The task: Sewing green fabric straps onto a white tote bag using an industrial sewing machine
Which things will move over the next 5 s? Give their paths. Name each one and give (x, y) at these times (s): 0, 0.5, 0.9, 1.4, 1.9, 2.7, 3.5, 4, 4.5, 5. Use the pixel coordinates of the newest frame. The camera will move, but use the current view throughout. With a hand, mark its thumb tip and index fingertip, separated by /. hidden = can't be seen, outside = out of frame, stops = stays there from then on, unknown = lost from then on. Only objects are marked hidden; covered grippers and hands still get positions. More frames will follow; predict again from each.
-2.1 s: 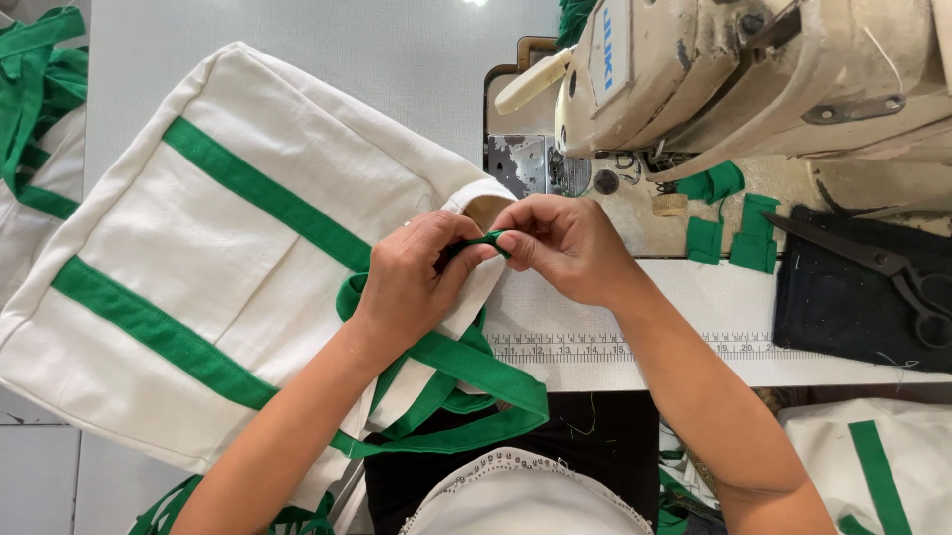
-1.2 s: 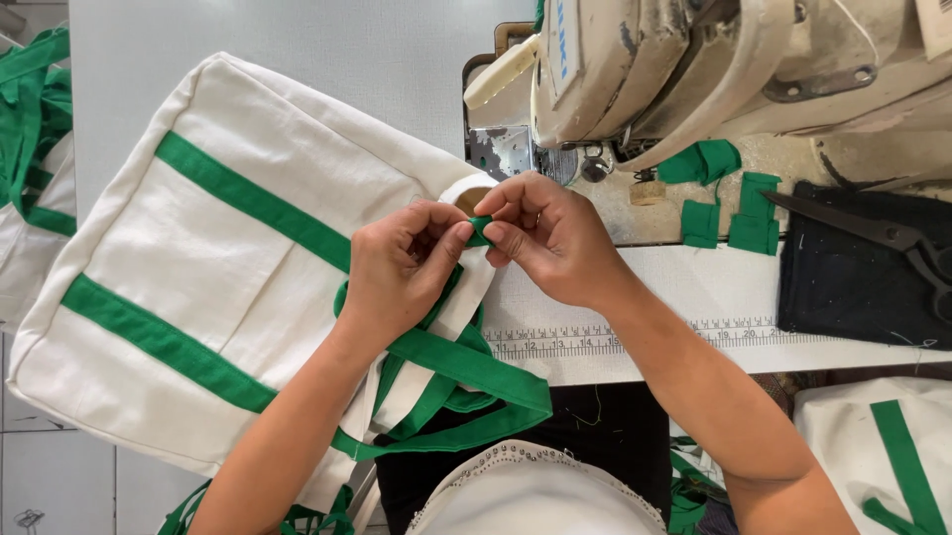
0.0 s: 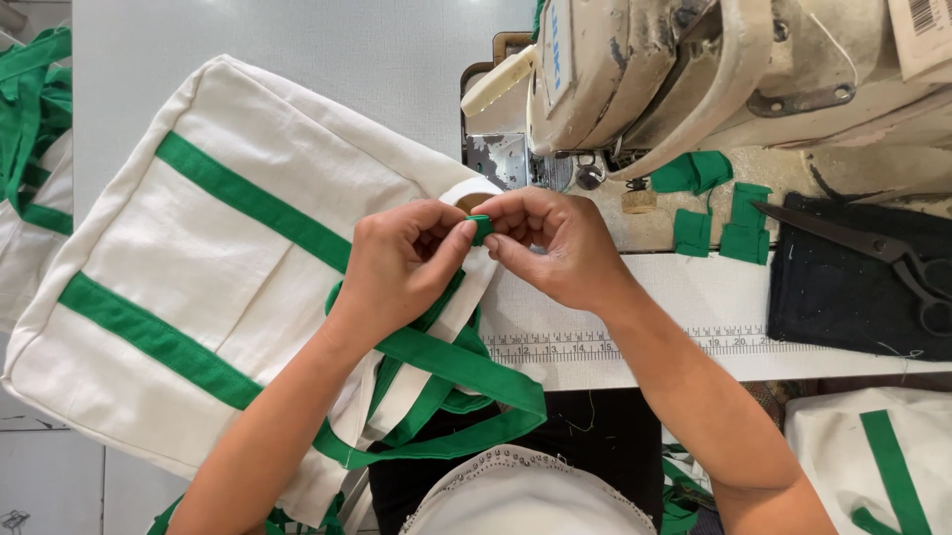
white tote bag with green straps: (250, 273) (243, 270) (241, 271) (241, 271) (240, 272) (236, 273) stops
small folded green fabric tab: (479, 229) (477, 230) (478, 232) (484, 236) (487, 237) (489, 233) (489, 232) (489, 212) (490, 223) (490, 230)
left hand: (464, 224)/(473, 235) (462, 224)/(470, 236) (463, 227)/(474, 239) (469, 244)/(469, 232) (472, 242)/(469, 229) (476, 247)/(475, 233) (463, 234)/(474, 234) (454, 230)/(470, 240) (459, 234)/(474, 238) (473, 239)/(471, 245)
right hand: (488, 242)/(478, 212) (486, 240)/(479, 216) (483, 239)/(480, 217) (489, 232)/(487, 224) (489, 229)/(486, 224) (493, 227)/(488, 221) (500, 227)/(492, 214) (507, 216)/(496, 198) (511, 221)/(502, 191) (510, 225)/(499, 203)

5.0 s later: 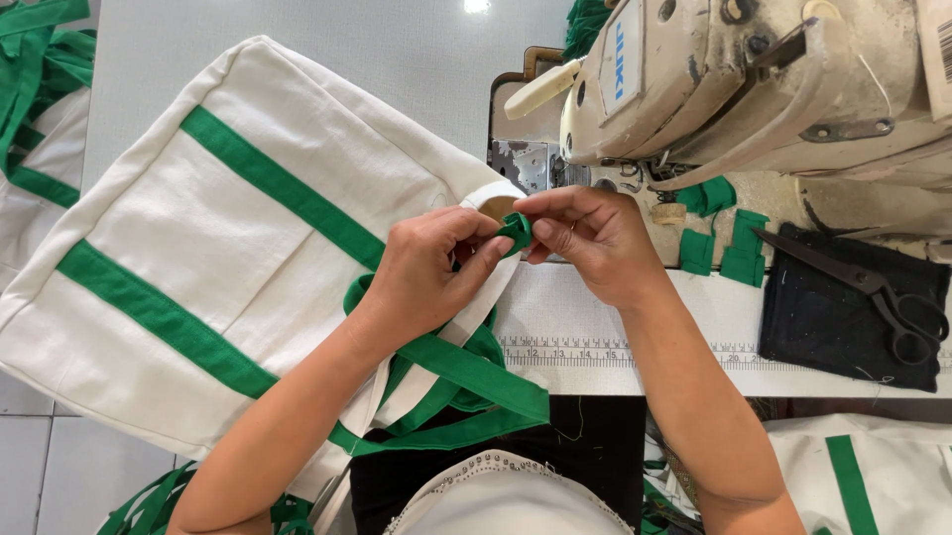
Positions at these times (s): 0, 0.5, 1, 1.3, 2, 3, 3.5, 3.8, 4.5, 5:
left hand: (504, 237)/(499, 243) (506, 240)/(508, 219) (504, 243)/(503, 238) (521, 255)/(505, 240) (495, 223)/(500, 233) (490, 220)/(496, 226) (496, 231)/(496, 238) (499, 227)/(507, 224) (493, 225)/(495, 233) (491, 229)/(498, 231)
right hand: (534, 228)/(523, 207) (527, 238)/(520, 214) (516, 249)/(517, 217) (514, 246)/(517, 216) (520, 248)/(518, 215) (504, 234)/(514, 230) (520, 238)/(521, 222) (515, 235)/(516, 216) (523, 233)/(518, 210) (514, 237)/(515, 208)

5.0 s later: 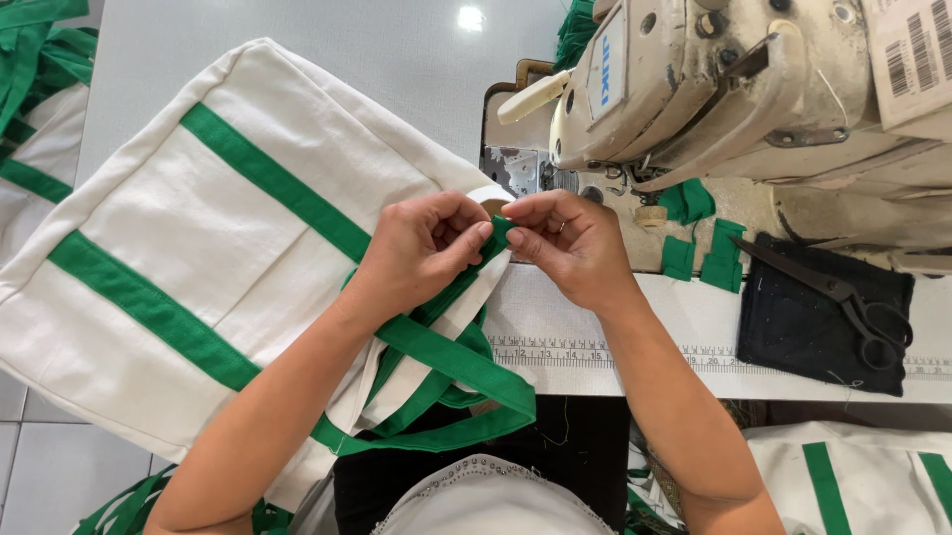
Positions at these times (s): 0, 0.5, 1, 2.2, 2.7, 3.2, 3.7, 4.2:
right hand: (506, 237)/(507, 210) (504, 234)/(506, 209) (502, 235)/(503, 207) (495, 236)/(500, 222) (499, 233)/(504, 219) (504, 229)/(504, 227) stops

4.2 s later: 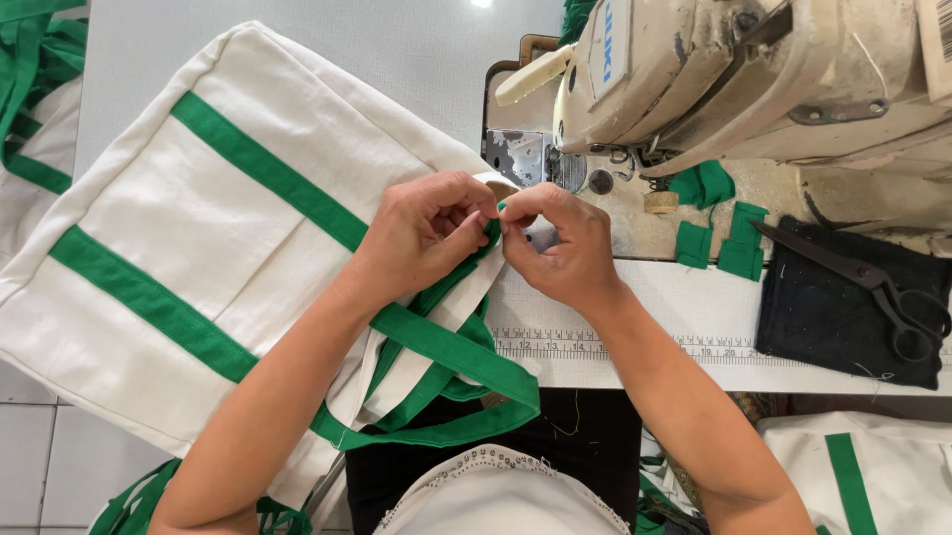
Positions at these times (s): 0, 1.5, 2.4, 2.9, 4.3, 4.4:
small folded green fabric tab: (497, 217) (504, 210) (507, 208) (508, 211) (512, 227) (516, 223)
left hand: (482, 213)/(497, 212) (495, 204)/(483, 206) (484, 210)/(513, 200) (485, 209)/(499, 217) (500, 221)/(501, 197) (508, 222)/(509, 198)
right hand: (508, 219)/(501, 217) (502, 222)/(503, 184) (501, 222)/(506, 180) (495, 225)/(497, 189) (526, 241)/(525, 195) (525, 235)/(523, 201)

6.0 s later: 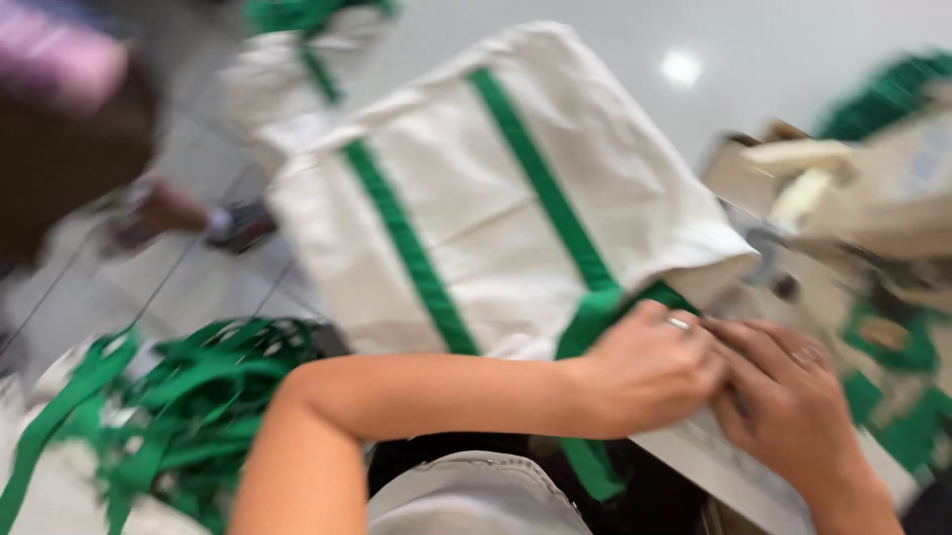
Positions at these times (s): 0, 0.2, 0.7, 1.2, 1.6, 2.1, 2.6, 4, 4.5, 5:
white tote bag with green straps: (483, 230) (483, 227) (448, 248) (445, 251) (418, 228) (422, 217) stops
small folded green fabric tab: hidden hidden hidden (659, 307) (633, 291) (635, 290) (636, 292) (637, 305) (638, 301) (635, 292)
left hand: (705, 368)/(699, 369) (708, 332)/(700, 336) (678, 304)/(680, 294) (674, 364)/(684, 353) (628, 315)/(621, 314) stops
right hand: (720, 367)/(703, 335) (719, 368)/(711, 354) (696, 356)/(670, 321) (686, 345)/(665, 318) (659, 321)/(636, 312) (659, 318)/(643, 312) (657, 312)/(645, 309) (641, 293)/(651, 292) stops

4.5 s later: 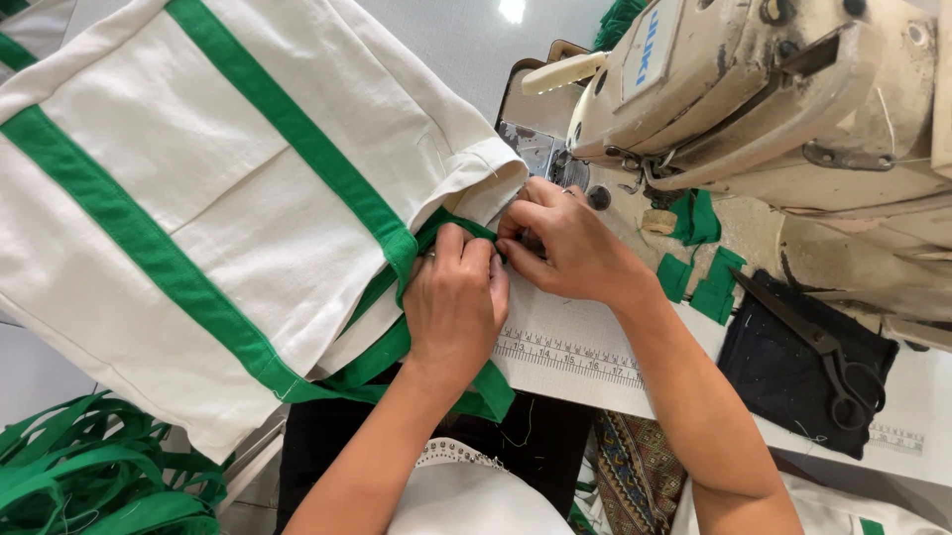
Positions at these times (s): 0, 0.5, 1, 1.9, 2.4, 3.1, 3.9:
white tote bag with green straps: (241, 205) (242, 203) (249, 187) (257, 165) (260, 161) (320, 107) (324, 104)
small folded green fabric tab: (498, 250) (494, 241) (497, 248) (501, 247) (501, 243) (557, 191) (549, 190)
left hand: (493, 262)/(485, 263) (492, 263)/(481, 264) (479, 277)/(482, 282) (478, 282)/(482, 266) (473, 294)/(496, 256) (538, 230)/(546, 213) (534, 234)/(551, 204)
right hand: (502, 250)/(512, 240) (500, 245)/(513, 237) (499, 243)/(510, 235) (503, 242)/(514, 235) (508, 228)/(510, 227) (571, 210)/(568, 200) (562, 255)/(548, 216)

